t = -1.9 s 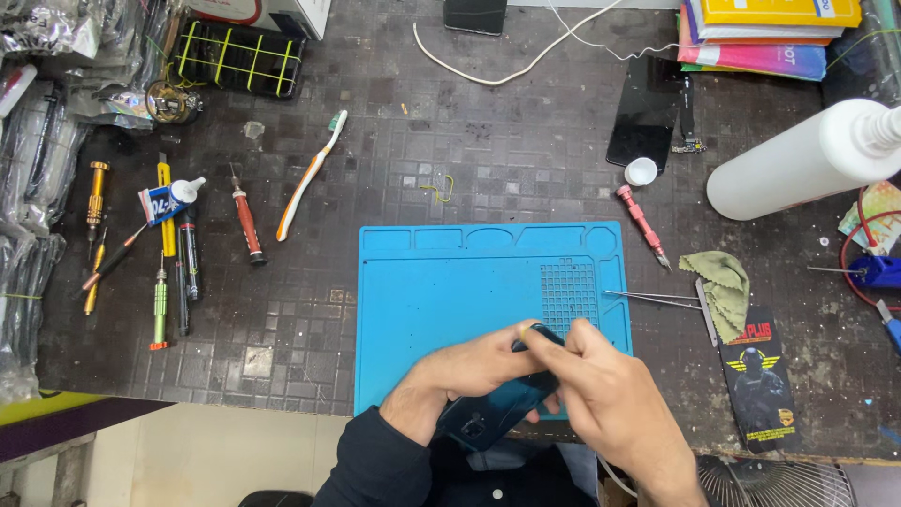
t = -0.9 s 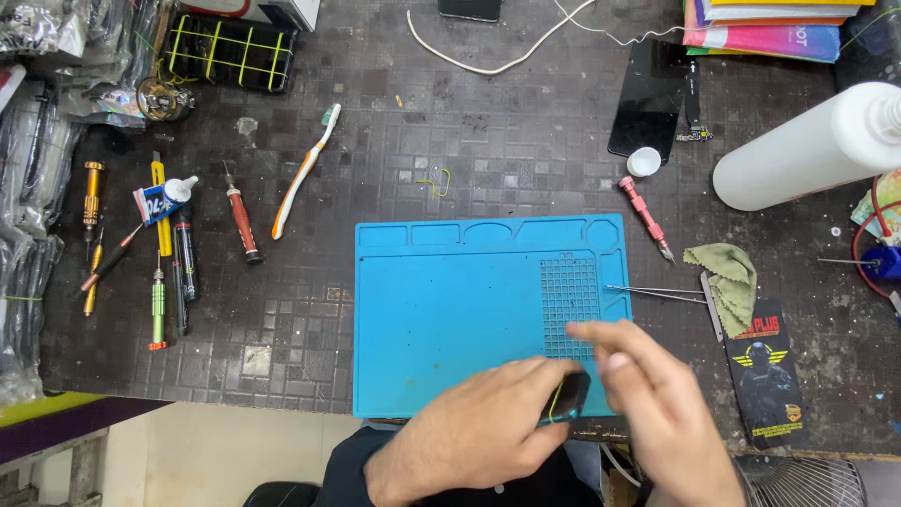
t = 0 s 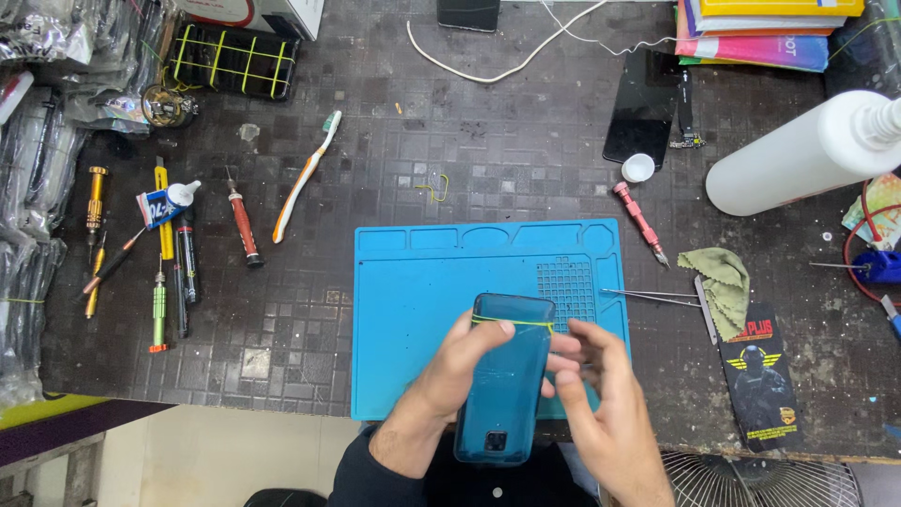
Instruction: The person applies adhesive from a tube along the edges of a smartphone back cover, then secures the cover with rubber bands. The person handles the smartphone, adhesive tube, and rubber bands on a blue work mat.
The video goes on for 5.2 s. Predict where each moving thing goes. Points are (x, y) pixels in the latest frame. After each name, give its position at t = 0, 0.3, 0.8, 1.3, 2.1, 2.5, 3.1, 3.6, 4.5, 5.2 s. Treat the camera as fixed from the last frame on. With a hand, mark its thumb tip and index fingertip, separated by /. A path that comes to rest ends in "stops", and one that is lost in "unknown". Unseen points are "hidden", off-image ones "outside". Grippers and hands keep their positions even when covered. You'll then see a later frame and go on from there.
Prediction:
teal smartphone: (504, 379) (499, 362) (553, 344) (534, 335) (530, 365) (512, 352) (510, 356) (517, 354) (505, 354) (505, 354)
yellow rubber band: (514, 323) (493, 306) (489, 335) (469, 322) (463, 373) (448, 351) (439, 343) (450, 337) stops
yellow rubber band: (442, 187) (442, 187) (442, 187) (442, 187) (442, 187) (442, 187) (442, 187) (442, 187) (442, 187) (489, 213)
left hand: (508, 323)/(553, 322) (468, 314)/(522, 291) (490, 370)/(499, 349) (483, 363)/(478, 331) (429, 311)/(460, 340) (447, 305)/(455, 314) (470, 358)/(463, 335) (477, 348)/(467, 318) (450, 207)/(434, 174) (470, 217)/(472, 224)
right hand: (561, 373)/(573, 326) (515, 421)/(513, 387) (631, 338)/(619, 317) (609, 334)/(596, 311) (607, 342)/(583, 323) (581, 342)/(571, 322) (576, 359)/(581, 340) (570, 350)/(578, 325) (562, 350)/(570, 320) (582, 352)/(601, 319)

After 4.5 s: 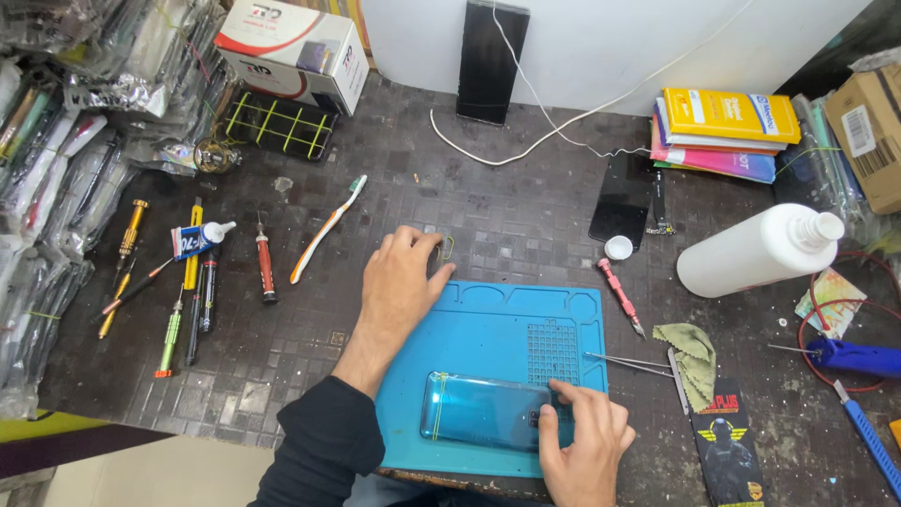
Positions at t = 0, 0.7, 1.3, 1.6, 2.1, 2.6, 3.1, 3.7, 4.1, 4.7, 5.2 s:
yellow rubber band: (448, 248) (481, 276) (525, 408) (528, 405) (509, 406) (516, 404) (521, 408) (527, 404) (525, 412) (523, 403) (511, 401)
left hand: (450, 267)/(438, 237) (469, 277)/(469, 284) (521, 411)/(511, 415) (473, 394)/(476, 421) (488, 394)/(503, 406) (509, 406)/(513, 399) (518, 421)/(517, 408) (519, 414)/(521, 407) (512, 407)/(515, 419) (499, 407)/(513, 405) (504, 388)/(514, 374)
right hand: (545, 410)/(554, 381) (564, 412)/(581, 381) (525, 424)/(531, 408) (590, 412)/(588, 412) (512, 422)/(527, 424) (513, 417)/(522, 403) (529, 415)/(525, 413) (539, 410)/(542, 408) (548, 421)/(561, 418) (525, 415)/(533, 405) (521, 413)/(531, 394)

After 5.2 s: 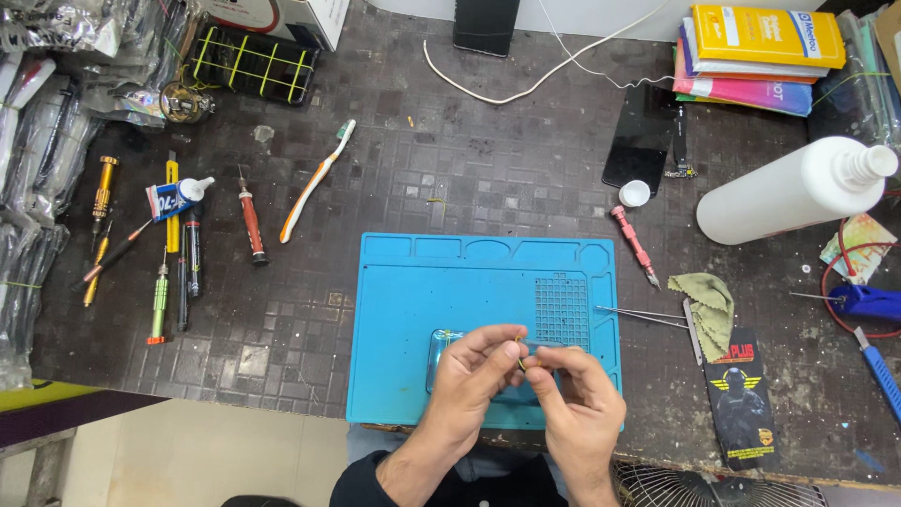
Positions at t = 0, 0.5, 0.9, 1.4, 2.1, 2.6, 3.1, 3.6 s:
left hand: (514, 347)/(524, 332) (518, 345)/(528, 340) (515, 344)/(523, 338) (521, 355)/(530, 349) (520, 365)/(528, 360) (526, 372)/(532, 364) (507, 349)/(498, 354) (517, 330)/(511, 365)
right hand: (531, 371)/(542, 352) (530, 354)/(538, 346) (534, 352)/(541, 342) (529, 356)/(534, 349) (528, 368)/(530, 358) (549, 354)/(551, 354) (556, 382)/(552, 384) (511, 424)/(525, 422)

